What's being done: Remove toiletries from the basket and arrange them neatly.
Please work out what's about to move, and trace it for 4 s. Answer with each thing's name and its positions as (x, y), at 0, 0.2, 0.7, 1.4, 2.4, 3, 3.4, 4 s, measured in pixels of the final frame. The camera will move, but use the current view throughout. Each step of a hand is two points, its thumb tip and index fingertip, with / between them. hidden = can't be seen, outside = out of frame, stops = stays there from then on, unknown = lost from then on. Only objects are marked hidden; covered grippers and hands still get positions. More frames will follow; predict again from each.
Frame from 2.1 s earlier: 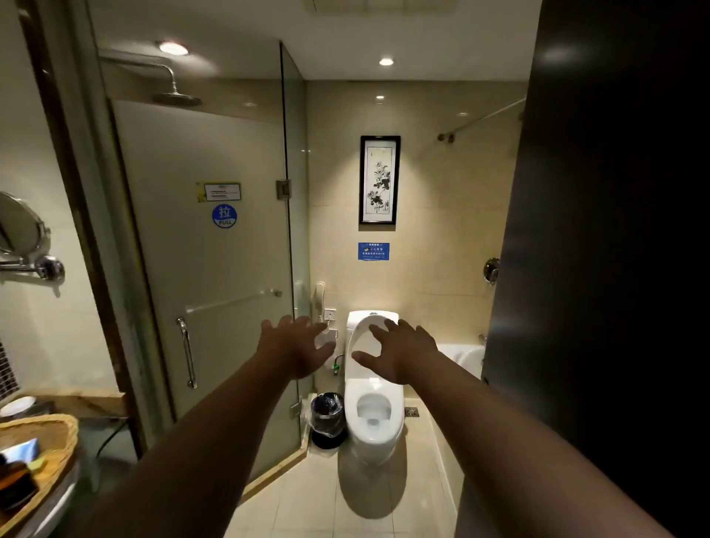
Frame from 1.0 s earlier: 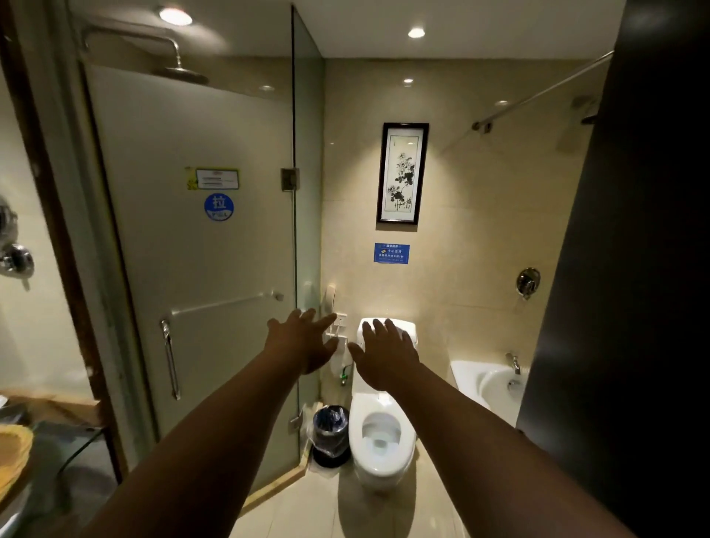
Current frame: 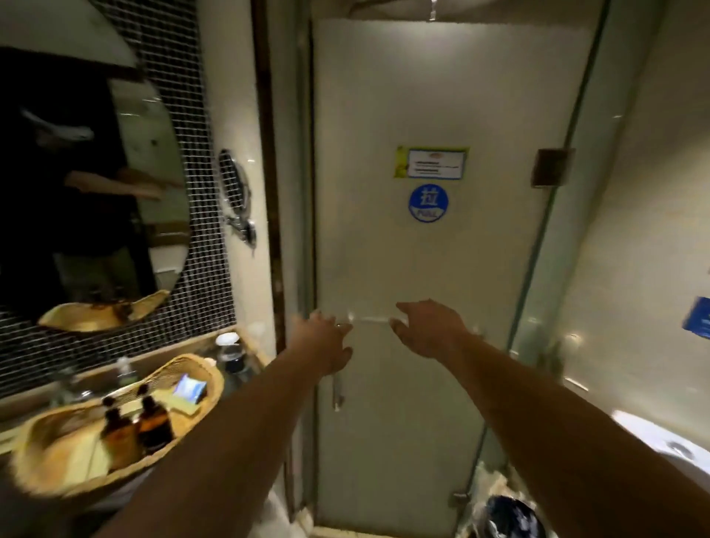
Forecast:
left hand: (353, 346)/(351, 321) (260, 349)/(252, 326) (115, 330)/(100, 316) (127, 340)/(99, 349) (133, 405)/(130, 406) (140, 406)/(140, 392) (136, 404)/(130, 392) (133, 411)/(133, 381)
right hand: (391, 319)/(398, 304) (299, 317)/(309, 319) (164, 323)/(176, 321) (137, 317)/(131, 311) (147, 392)/(146, 392) (150, 400)/(147, 397) (141, 400)/(144, 399) (156, 411)/(153, 403)

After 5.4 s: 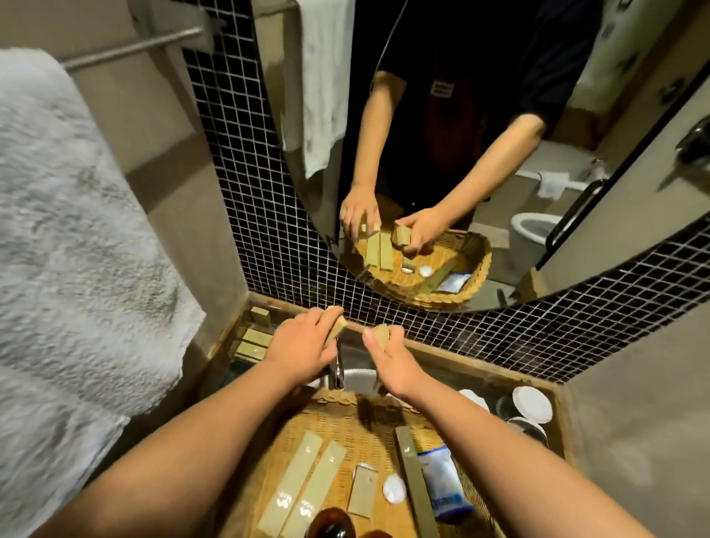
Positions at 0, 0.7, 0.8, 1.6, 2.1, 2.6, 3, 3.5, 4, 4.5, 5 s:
small beige box: (336, 328) (287, 327) (283, 327) (267, 321) (264, 323) (264, 319) (265, 322) hidden hidden hidden hidden
small beige box: (382, 335) (327, 339) (317, 338) (293, 304) (285, 313) (280, 315) (281, 321) (274, 319) stops
left hand: (338, 338)/(338, 306) (289, 335)/(290, 305) (285, 333)/(285, 305) (269, 326)/(260, 316) (265, 325)/(266, 312) (265, 306)/(261, 297) (264, 326)/(269, 317) (262, 350)/(262, 330) (265, 345)/(264, 314) stops
right hand: (363, 330)/(379, 335) (323, 355)/(324, 333) (311, 357)/(314, 329) (290, 307)/(289, 303) (288, 321)/(290, 312) (285, 329)/(284, 312) (290, 334)/(286, 317) (283, 337)/(279, 323) (271, 344)/(269, 332) (268, 357)/(273, 322) (267, 349)/(264, 323)

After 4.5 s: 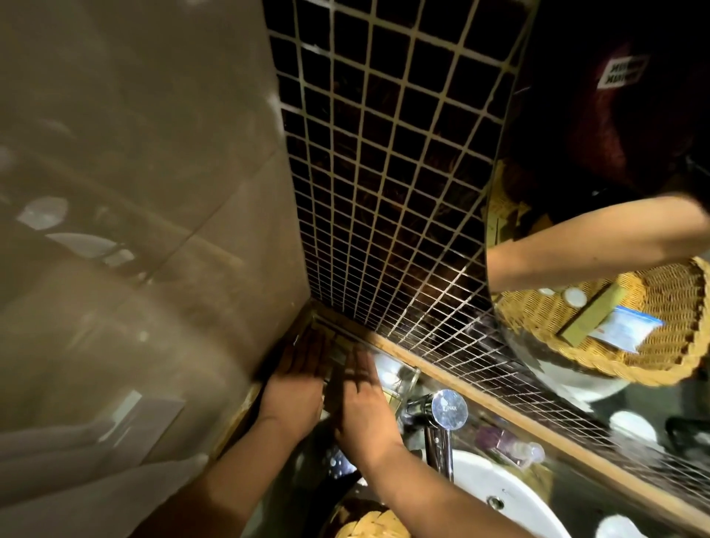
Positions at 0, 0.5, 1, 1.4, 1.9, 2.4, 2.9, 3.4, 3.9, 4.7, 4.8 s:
small beige box: outside outside outside outside outside outside outside outside (433, 464) (346, 353) (345, 348)
left hand: (320, 387)/(325, 335) (322, 386)/(324, 336) (330, 400)/(335, 349) (386, 449)/(395, 381) outside outside outside outside (415, 484)/(437, 458) (338, 367)/(326, 356) (335, 364)/(324, 356)
right hand: (330, 412)/(343, 357) (330, 401)/(329, 355) (336, 406)/(341, 359) (400, 476)/(410, 409) outside outside outside outside (451, 500)/(448, 484) (361, 375)/(351, 354) (360, 371)/(354, 352)

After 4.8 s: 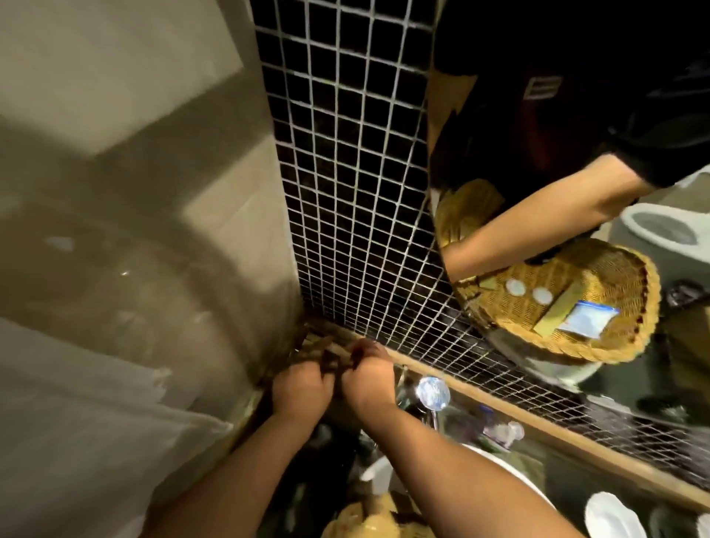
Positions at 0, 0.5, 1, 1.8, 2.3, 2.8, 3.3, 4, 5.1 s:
left hand: (330, 367)/(320, 362) (330, 384)/(323, 355) (323, 408)/(321, 388) (327, 402)/(326, 352) (365, 433)/(363, 383) outside outside outside outside
right hand: (353, 369)/(346, 352) (349, 375)/(344, 353) (330, 395)/(329, 383) (333, 396)/(341, 355) (384, 462)/(378, 393) outside outside outside outside

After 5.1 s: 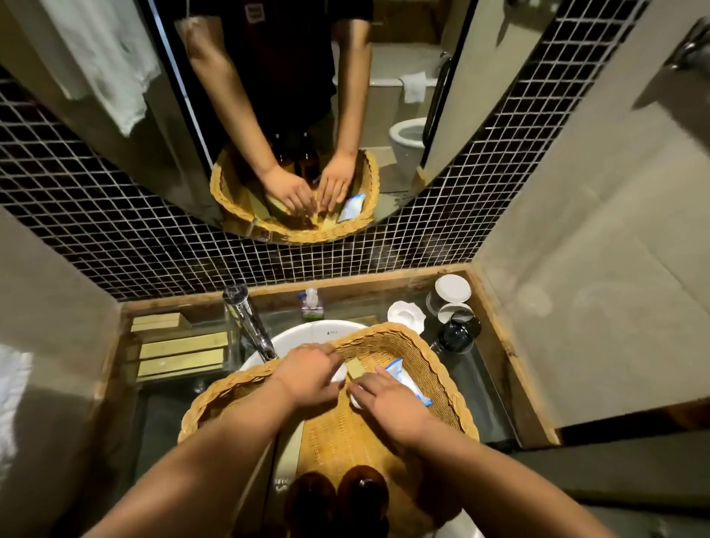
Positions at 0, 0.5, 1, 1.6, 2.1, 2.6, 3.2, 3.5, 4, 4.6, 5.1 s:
round white wrapped soap: (338, 374) (388, 303) (400, 295) (401, 313) (405, 318) (404, 321) (399, 316) (395, 313) (398, 314) stops
round white wrapped soap: (356, 399) (407, 310) (419, 301) (420, 313) (416, 318) (416, 320) (410, 313) (402, 312) (398, 315) (404, 315) (404, 315)
left hand: (340, 385)/(332, 372) (393, 312)/(379, 304) (407, 302)/(399, 290) (403, 317)/(402, 311) (413, 323)/(414, 312) (409, 328)/(412, 313) (396, 321)/(407, 303) (395, 315)/(404, 298) (380, 319)/(392, 308) (378, 323)/(394, 312) (376, 322)/(396, 306)
right hand: (372, 406)/(349, 373) (419, 328)/(400, 299) (422, 319)/(417, 292) (424, 327)/(421, 306) (420, 338)/(419, 314) (417, 335)/(420, 315) (413, 324)/(415, 304) (404, 325)/(404, 305) (405, 333)/(397, 311) (419, 341)/(419, 314) (412, 346)/(406, 312)

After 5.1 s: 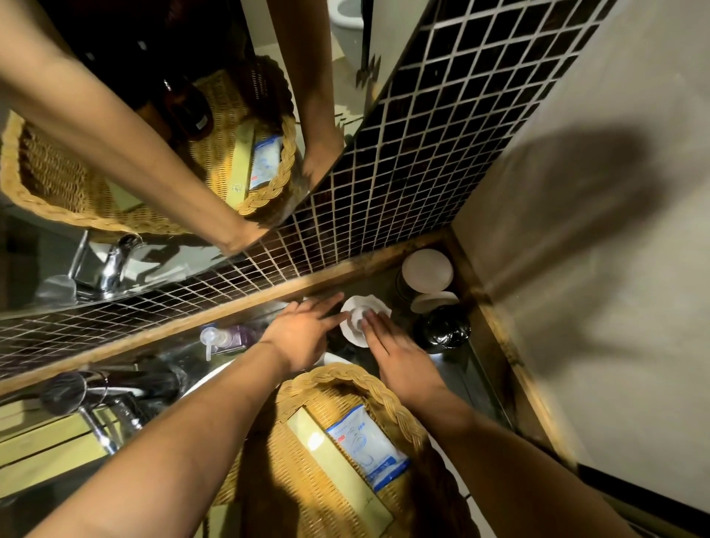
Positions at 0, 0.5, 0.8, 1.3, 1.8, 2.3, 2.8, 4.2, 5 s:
long beige box: (339, 470) (339, 470) (339, 470) (339, 470) (339, 470) (304, 491) (189, 482) (7, 462) (8, 450)
left hand: (325, 339)/(351, 308) (329, 333)/(337, 295) (318, 389)/(324, 333) (308, 530)/(329, 446) (318, 482)/(335, 442) (284, 495)/(293, 463) (155, 517)/(167, 466) (0, 523)/outside (14, 533)/(4, 460)
right hand: (381, 360)/(366, 315) (390, 349)/(383, 304) (402, 378)/(384, 320) (334, 507)/(332, 440) (348, 512)/(337, 463) (337, 526)/(310, 486) (258, 512)/(192, 483) (54, 472)/(4, 447) (58, 470)/(13, 439)

